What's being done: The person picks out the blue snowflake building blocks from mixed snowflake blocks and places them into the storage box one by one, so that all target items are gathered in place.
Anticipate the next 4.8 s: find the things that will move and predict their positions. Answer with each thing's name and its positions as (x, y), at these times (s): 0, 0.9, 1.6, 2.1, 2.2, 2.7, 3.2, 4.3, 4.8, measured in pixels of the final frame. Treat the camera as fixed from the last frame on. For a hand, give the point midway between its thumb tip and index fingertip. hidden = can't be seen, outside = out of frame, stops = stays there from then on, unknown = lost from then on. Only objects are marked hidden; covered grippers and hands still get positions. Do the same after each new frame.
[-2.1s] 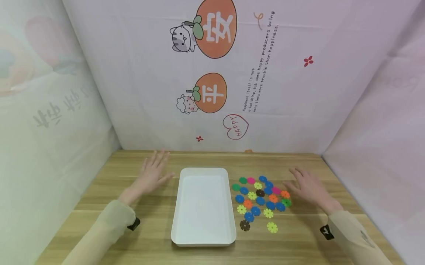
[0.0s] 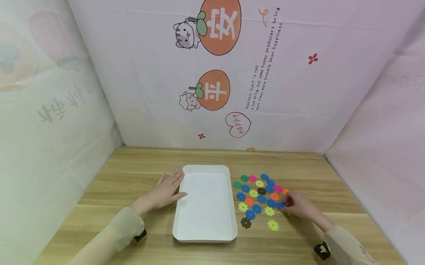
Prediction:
blue snowflake block: (280, 205) (280, 207) (271, 202) (245, 195) (241, 195) (215, 207) (199, 216) (190, 226) (190, 226)
right hand: (286, 208) (287, 206) (277, 200) (253, 194) (247, 193) (223, 204) (205, 213) (198, 220) (209, 212)

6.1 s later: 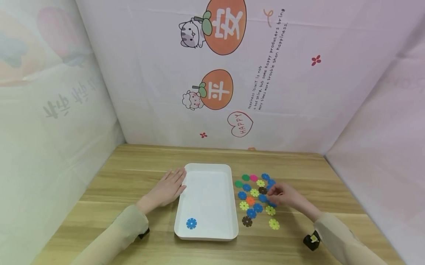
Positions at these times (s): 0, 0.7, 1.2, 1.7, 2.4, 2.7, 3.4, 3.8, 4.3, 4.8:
blue snowflake block: (272, 204) (272, 204) (272, 204) (271, 202) (272, 201) (267, 199) (236, 191) (214, 199) (201, 205) (194, 209)
right hand: (272, 198) (280, 205) (278, 204) (277, 204) (279, 200) (273, 197) (243, 190) (222, 198) (207, 202) (200, 206)

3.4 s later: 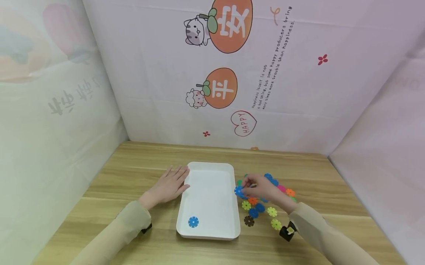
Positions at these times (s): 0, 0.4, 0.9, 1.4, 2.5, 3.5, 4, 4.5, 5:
blue snowflake block: (239, 191) (217, 198) (203, 204) (196, 208) (195, 211) stops
right hand: (246, 190) (225, 197) (210, 201) (202, 205) (202, 207) (234, 194) (258, 200) (270, 200) (270, 200)

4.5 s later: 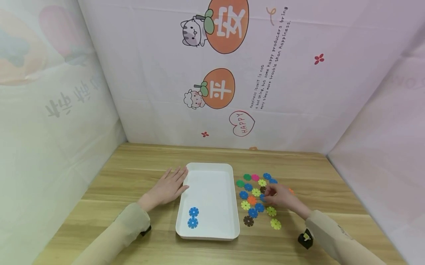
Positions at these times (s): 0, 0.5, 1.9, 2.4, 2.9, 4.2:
blue snowflake block: (263, 197) (263, 197) (263, 198) (251, 191) (223, 190) (196, 200)
right hand: (269, 199) (269, 200) (270, 196) (257, 189) (230, 188) (202, 198)

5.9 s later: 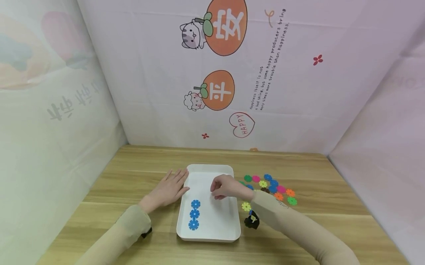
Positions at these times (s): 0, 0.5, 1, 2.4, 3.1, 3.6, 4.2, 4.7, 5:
blue snowflake block: (260, 209) (260, 209) (260, 209) (260, 208) (245, 191) (222, 187) (202, 190) (197, 193) (198, 194)
right hand: (216, 194) (241, 192) (261, 202) (267, 207) (253, 189) (229, 185) (209, 188) (204, 191) (204, 192)

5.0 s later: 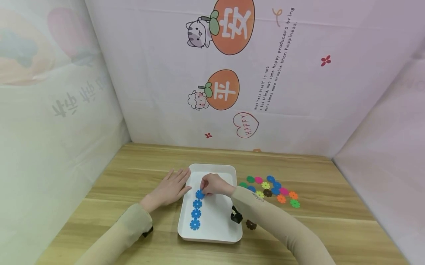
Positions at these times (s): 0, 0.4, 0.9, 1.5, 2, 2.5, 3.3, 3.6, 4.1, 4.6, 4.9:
blue snowflake block: (255, 216) (255, 216) (255, 216) (255, 216) (255, 216) (255, 216) (255, 216) (255, 216) (256, 216) (250, 200) (239, 192)
right hand: (206, 192) (205, 191) (205, 190) (209, 188) (232, 186) (252, 200) (261, 218) (260, 219) (262, 216) (257, 198) (246, 190)

